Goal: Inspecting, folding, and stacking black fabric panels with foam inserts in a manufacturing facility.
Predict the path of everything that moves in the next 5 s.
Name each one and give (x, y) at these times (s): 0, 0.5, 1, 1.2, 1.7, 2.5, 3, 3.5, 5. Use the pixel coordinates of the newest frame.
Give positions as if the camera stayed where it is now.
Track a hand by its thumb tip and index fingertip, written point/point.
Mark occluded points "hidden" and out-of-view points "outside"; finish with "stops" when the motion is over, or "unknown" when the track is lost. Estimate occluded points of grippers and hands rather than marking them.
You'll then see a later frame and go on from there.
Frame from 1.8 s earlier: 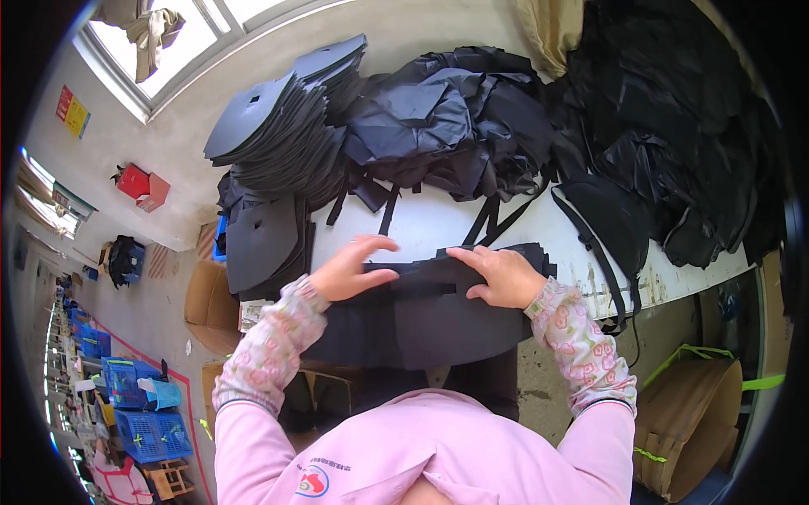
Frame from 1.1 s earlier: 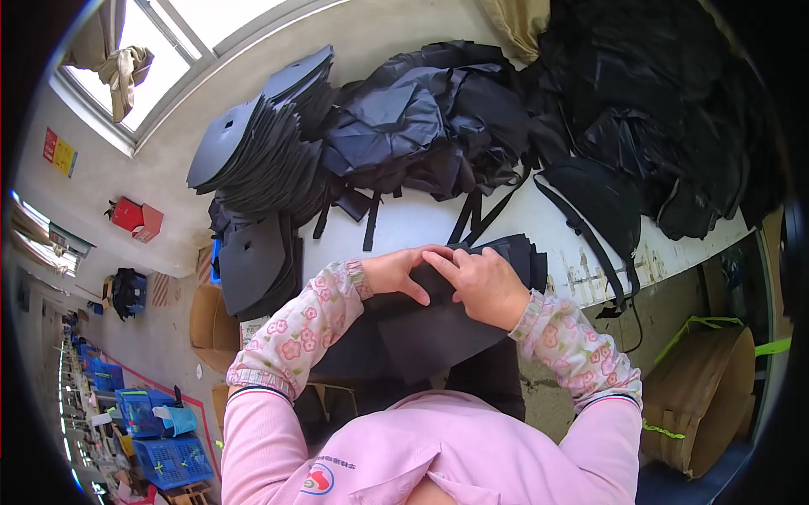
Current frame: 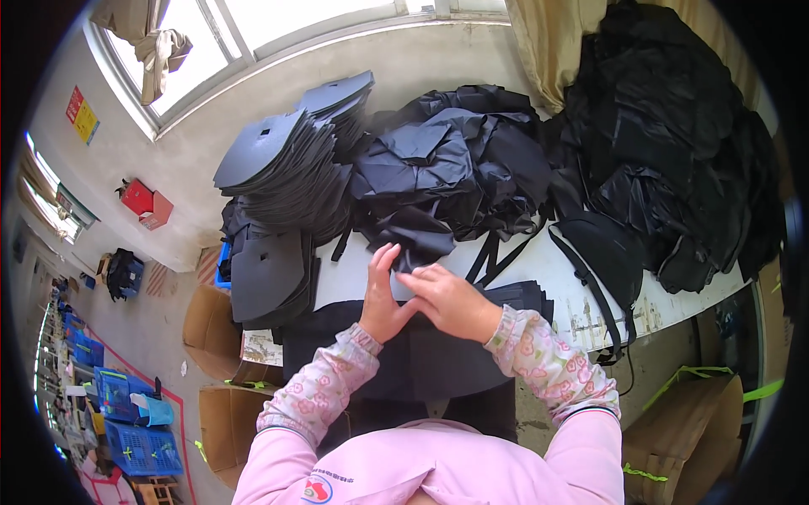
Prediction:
black fabric panel with strap: (415, 240) (407, 243) (380, 359) (393, 314) (386, 351) (374, 421) (395, 357) (388, 353) (385, 360)
gray foam insert: (268, 271) (268, 271) (268, 271) (268, 271) (268, 271) (268, 271) (268, 271) (268, 271) (292, 257)
left hand: (423, 289)/(402, 253) (390, 254)/(383, 248) (347, 247)/(343, 230) (403, 298)/(386, 216) (408, 289)/(398, 270) (252, 356)/(258, 347) (302, 345)/(286, 336) (292, 344)/(282, 338) (275, 287)/(272, 265)
right hand: (414, 306)/(403, 279) (427, 257)/(447, 197) (444, 224)/(426, 199) (454, 224)/(437, 200) (425, 297)/(429, 290) (516, 407)/(509, 398) (509, 312)/(511, 301) (474, 392)/(452, 344) (400, 313)/(402, 314)

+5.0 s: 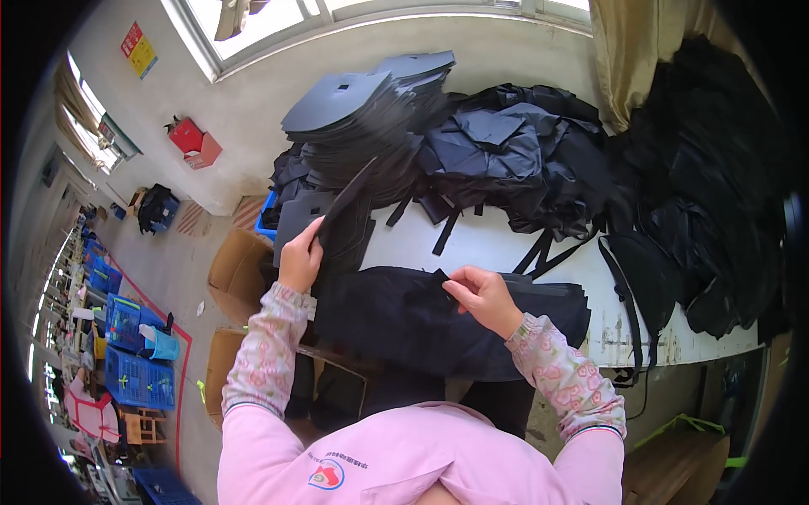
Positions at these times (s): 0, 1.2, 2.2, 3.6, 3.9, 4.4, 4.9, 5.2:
gray foam insert: (344, 212) (463, 313) (516, 338) stops
black fabric panel with strap: hidden hidden hidden hidden (481, 165) (477, 176) (469, 197) (468, 224)
left hand: (321, 239)/(322, 216) (433, 290)/(436, 280) (460, 294)/(469, 264) (479, 369)/(501, 321) (480, 356)/(499, 312) (465, 173)/(461, 161) (435, 179)/(445, 169) (446, 204)/(447, 152)
right hand: (447, 287)/(448, 289) (455, 319)/(447, 300) (519, 313)/(512, 277) (509, 213)/(516, 191) (509, 171)/(507, 161) (506, 183)/(490, 140) (486, 199)/(497, 184) (489, 194)/(498, 194)

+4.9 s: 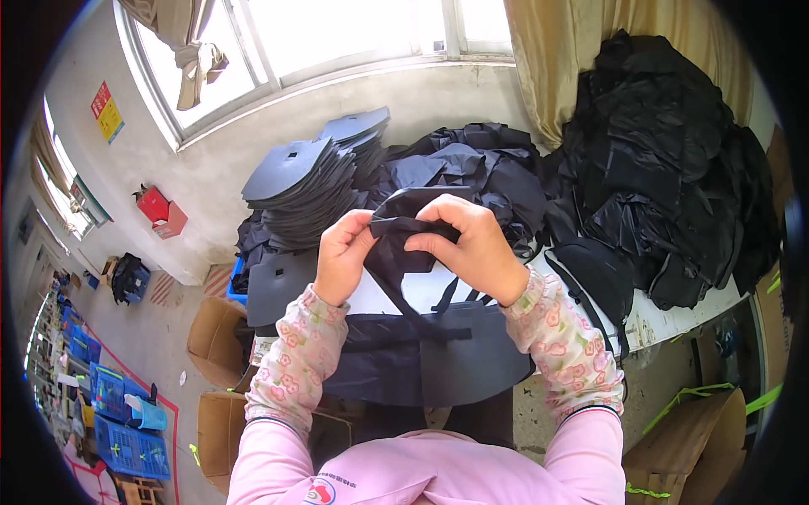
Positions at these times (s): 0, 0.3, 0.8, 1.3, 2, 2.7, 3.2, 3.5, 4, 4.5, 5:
black fabric panel with strap: (404, 240) (405, 262) (404, 283) (399, 400) (413, 378) (406, 416) (412, 361) (405, 362) (394, 359) (367, 360) (383, 361)
gray foam insert: (278, 285) (278, 285) (278, 285) (278, 285) (278, 285) (278, 285) (278, 285) (278, 285) (278, 285) (282, 283) (303, 263)
left hand: (377, 230)/(385, 220) (388, 249)/(383, 206) (354, 262)/(353, 250) (278, 357)/(281, 347) (382, 372)/(383, 336) (298, 419)/(293, 414) (317, 353)/(302, 348) (322, 350)/(311, 341) (304, 328)/(303, 321) (304, 310)/(286, 283) (290, 304)/(292, 289)
right hand: (414, 239)/(421, 225) (419, 234)/(427, 233) (430, 342)/(439, 331) (512, 436)/(507, 428) (488, 347)/(494, 338) (510, 393)/(509, 386) (509, 324)/(513, 317) (468, 378)/(453, 340) (470, 366)/(448, 329) (407, 334)/(406, 335) (406, 324)/(409, 324)

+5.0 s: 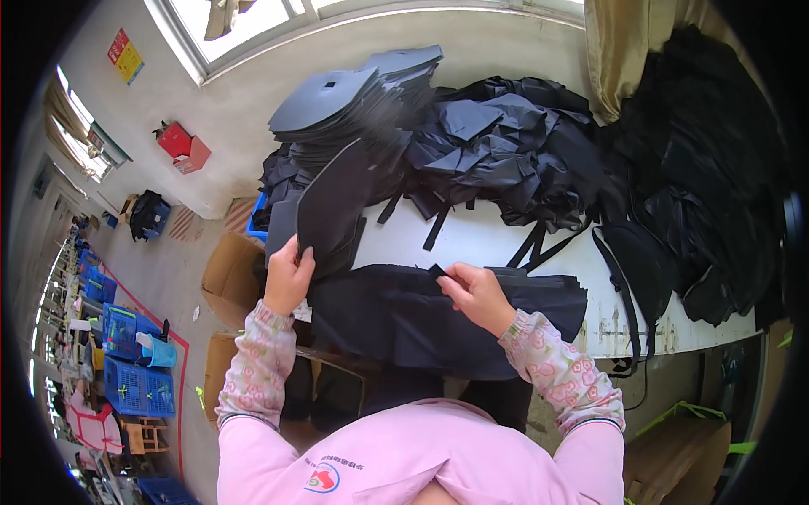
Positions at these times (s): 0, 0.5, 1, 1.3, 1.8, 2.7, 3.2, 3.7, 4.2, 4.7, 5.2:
black fabric panel with strap: (411, 322) (484, 351) (495, 355) (367, 313) (390, 295) stops
gray foam insert: (331, 205) (440, 296) (443, 319) (466, 324) (503, 327) (497, 330) (522, 329) (506, 328) stops
black fabric panel with strap: hidden hidden hidden hidden hidden hidden hidden hidden hidden (470, 210) (436, 193)
left hand: (312, 250)/(316, 232) (391, 345)/(407, 292) (431, 296)/(429, 289) (341, 260)/(335, 260) (350, 262)/(343, 240) (480, 314)/(505, 288) (487, 360)/(515, 308) (482, 361)/(506, 319) (477, 266)/(481, 250) (467, 242)/(461, 211) (453, 199)/(435, 169)
right hand: (442, 284)/(444, 284) (450, 278)/(443, 273) (449, 313)/(436, 307) (489, 289)/(479, 268) (520, 297)/(512, 272) (513, 310)/(510, 273) (525, 294)/(527, 266) (507, 205)/(509, 198) (519, 189)/(526, 176) (480, 224)/(478, 222) (441, 221)/(429, 174)

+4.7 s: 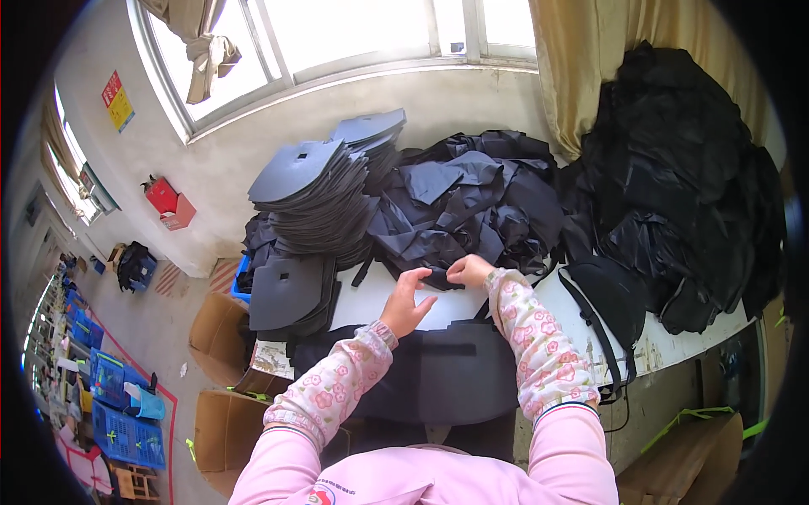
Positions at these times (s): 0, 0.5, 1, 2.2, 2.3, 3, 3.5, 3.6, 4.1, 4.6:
black fabric panel with strap: (439, 268) (396, 260) (403, 252) (407, 374) (408, 375) (387, 382) (375, 376) (374, 377) (395, 383) (454, 398)
gray foam insert: (286, 292) (286, 292) (286, 292) (286, 292) (286, 292) (286, 292) (284, 288) (284, 286) (381, 309) (399, 372)
left hand: (435, 299)/(427, 271) (415, 262)/(396, 236) (367, 253)/(359, 222) (321, 355)/(313, 351) (325, 354)/(317, 350) (370, 365)/(370, 342) (295, 325)/(287, 299) (291, 320)/(285, 296) (346, 355)/(353, 333) (404, 358)/(406, 338)
right hand: (449, 280)/(448, 278) (402, 284)/(388, 243) (452, 239)/(443, 230) (509, 339)/(507, 330) (485, 366)/(477, 343) (406, 375)/(394, 327) (422, 360)/(420, 355) (419, 358)/(418, 355) (421, 322)/(424, 321) (418, 346)/(413, 343)

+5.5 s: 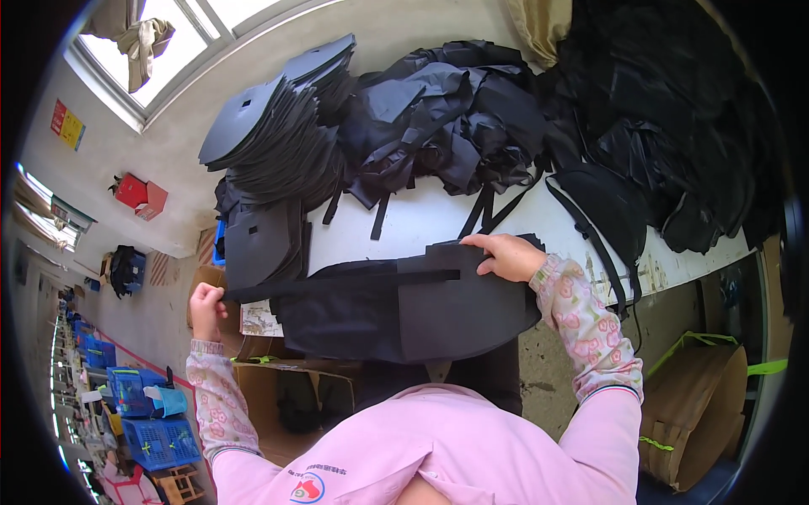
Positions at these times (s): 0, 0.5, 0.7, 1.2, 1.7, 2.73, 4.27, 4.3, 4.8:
black fabric panel with strap: (341, 316) (318, 306) stops
black fabric panel with strap: hidden hidden hidden hidden (417, 162) (438, 135) (407, 245) (404, 241) (384, 240)
left hand: (220, 286)/(215, 293) (438, 291)/(456, 262) (438, 293)/(464, 256) (454, 306)/(470, 255) (453, 341)/(468, 298) (419, 225)/(403, 191) (407, 237)/(384, 223) (392, 222)/(361, 214) (355, 235)/(357, 210)
right hand: (483, 273)/(467, 245) (472, 285)/(455, 245) (476, 278)/(461, 244) (484, 262)/(479, 233) (435, 182)/(439, 173) (466, 103)/(466, 77) (427, 273)/(425, 243) (429, 253)/(429, 218) (421, 193)/(428, 179)

